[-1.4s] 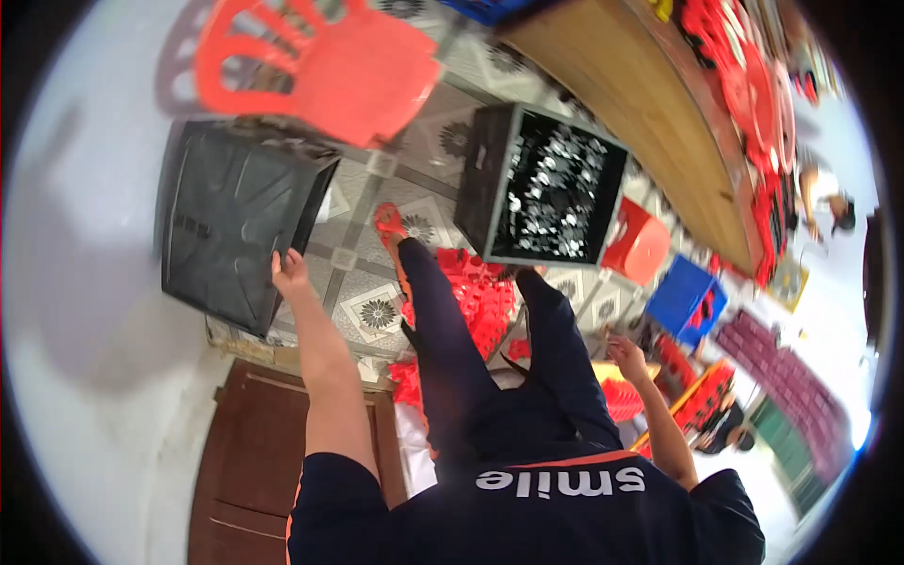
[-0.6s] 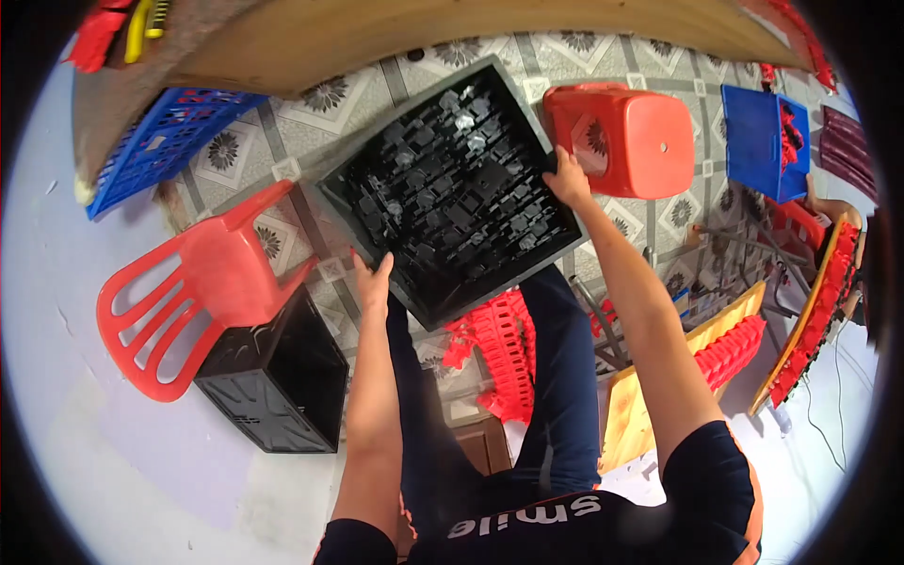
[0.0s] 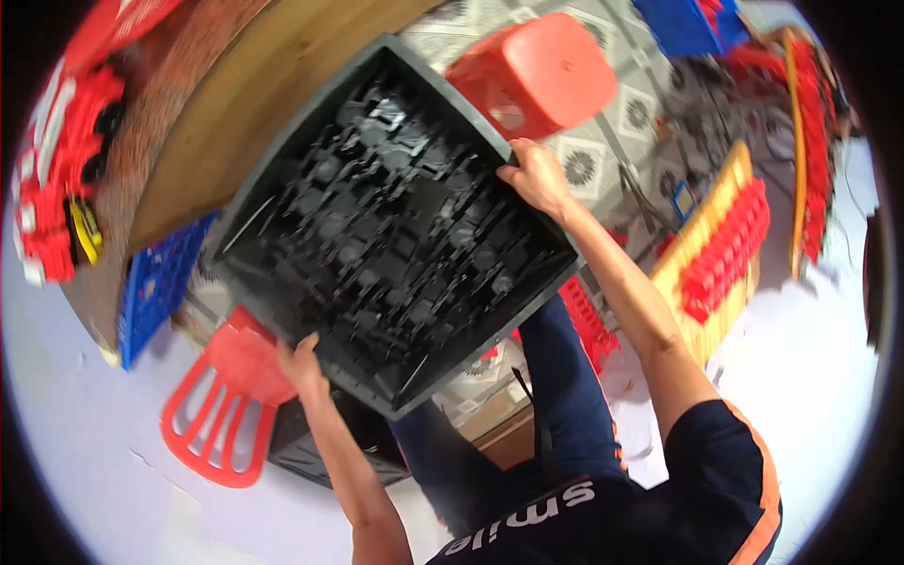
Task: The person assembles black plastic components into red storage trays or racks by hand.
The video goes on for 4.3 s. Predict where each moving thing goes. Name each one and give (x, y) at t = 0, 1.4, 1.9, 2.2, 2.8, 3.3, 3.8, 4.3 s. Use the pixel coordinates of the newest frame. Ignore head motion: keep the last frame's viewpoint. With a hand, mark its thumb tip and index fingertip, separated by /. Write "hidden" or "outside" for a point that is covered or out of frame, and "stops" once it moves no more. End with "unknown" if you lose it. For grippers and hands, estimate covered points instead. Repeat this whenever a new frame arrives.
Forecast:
black plastic crate of parts: (395, 226) (767, 487) (737, 452) (730, 459) (749, 454) (798, 444) (773, 419) (761, 411)
left hand: (314, 336)/(296, 320) (773, 370)/(772, 326) (703, 383)/(690, 371) (701, 380)/(682, 376) (701, 382)/(668, 382) unknown
right hand: (503, 169)/(512, 158) (723, 545)/(739, 527) (711, 519)/(730, 504) (710, 515)/(728, 506) (738, 523)/(755, 512) (759, 484)/(784, 475) (773, 439)/(795, 432) (778, 434)/(799, 428)

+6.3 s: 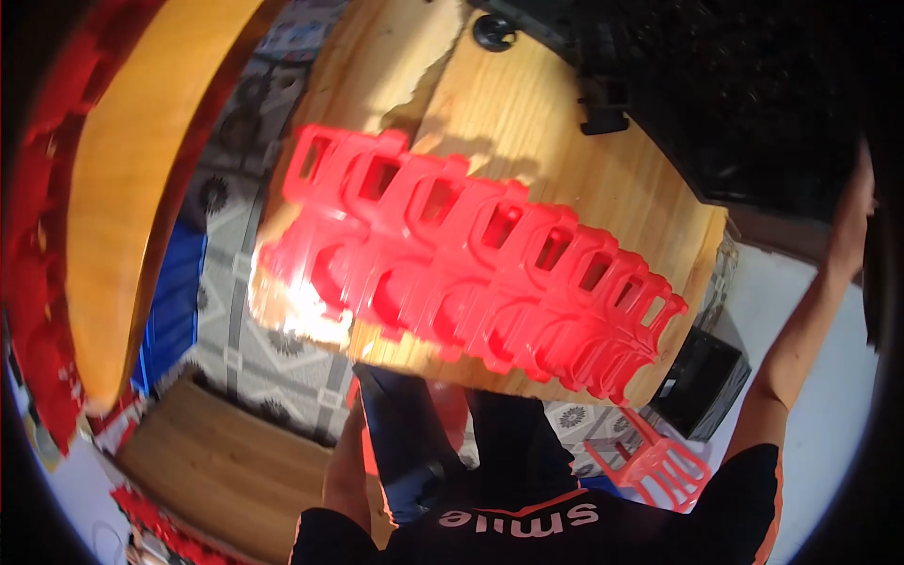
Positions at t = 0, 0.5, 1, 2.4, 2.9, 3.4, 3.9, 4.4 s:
red plastic shell: (638, 339) (638, 339) (638, 339) (638, 339) (638, 339) (638, 339) (690, 324) (375, 377)
black plastic component: (603, 106) (603, 106) (603, 106) (603, 106) (603, 106) (603, 106) (603, 106) (564, 74)
red plastic stool: (417, 417) (411, 399) (397, 380) (381, 446) (381, 446) (381, 446) hidden hidden
left hand: (382, 391)/(357, 373) (389, 362)/(374, 330) (376, 374)/(373, 341) outside unknown

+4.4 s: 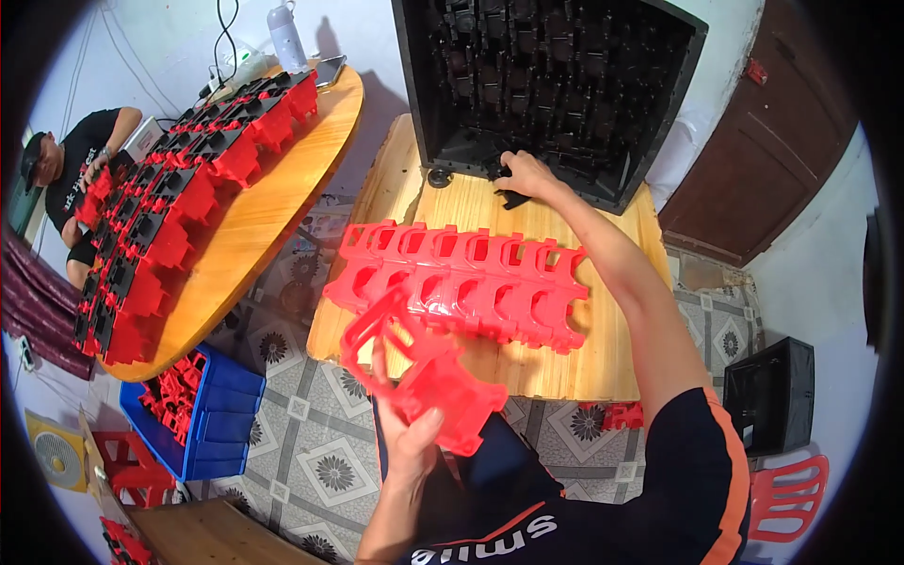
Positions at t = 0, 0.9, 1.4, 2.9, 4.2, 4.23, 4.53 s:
red plastic shell: (424, 370) (462, 412) (457, 407) (316, 445) outside (144, 537) hidden
black plastic component: (511, 188) (610, 316) (493, 406) (313, 462) hidden (134, 540) hidden
left hand: (442, 412)/(378, 344) (429, 449)/(418, 376) (459, 439)/(418, 367) (297, 501)/(222, 472) (141, 563)/outside (142, 555)/(149, 556) (172, 463)/(153, 466)
right hand: (501, 181)/(510, 161) (609, 297)/(600, 282) (519, 437)/(540, 421) (372, 479)/(342, 415) (421, 488)/(411, 480) (428, 485)/(419, 476) (442, 490)/(430, 471)

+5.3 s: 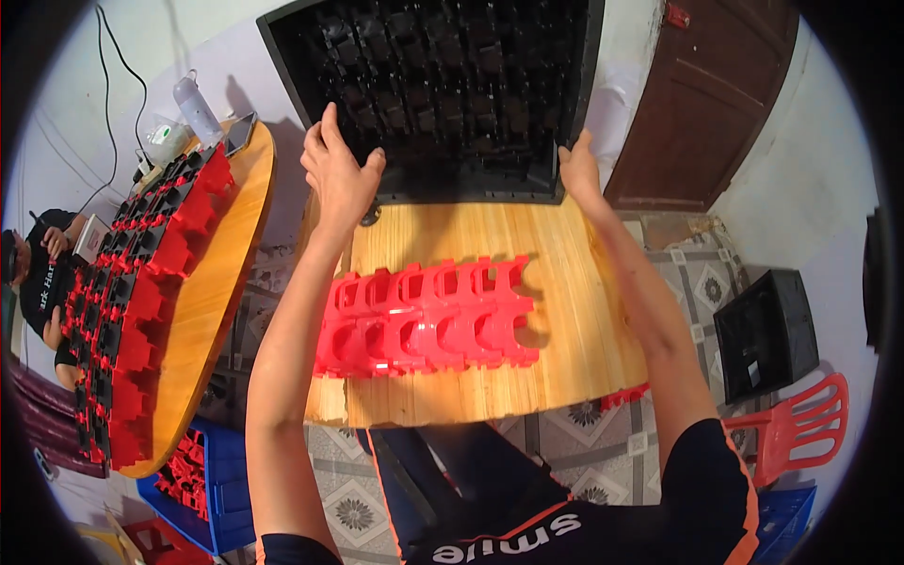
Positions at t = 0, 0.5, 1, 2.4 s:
bunch of black plastic components: (459, 35) (459, 35) (476, 30) (461, 187)
left hand: (374, 156)/(326, 108) (471, 83)/(448, 14) (479, 65)/(450, 0) (456, 214)/(442, 151)
right hand: (555, 150)/(576, 133) (552, 113)/(580, 82) (486, 48)/outside (470, 204)/(477, 141)

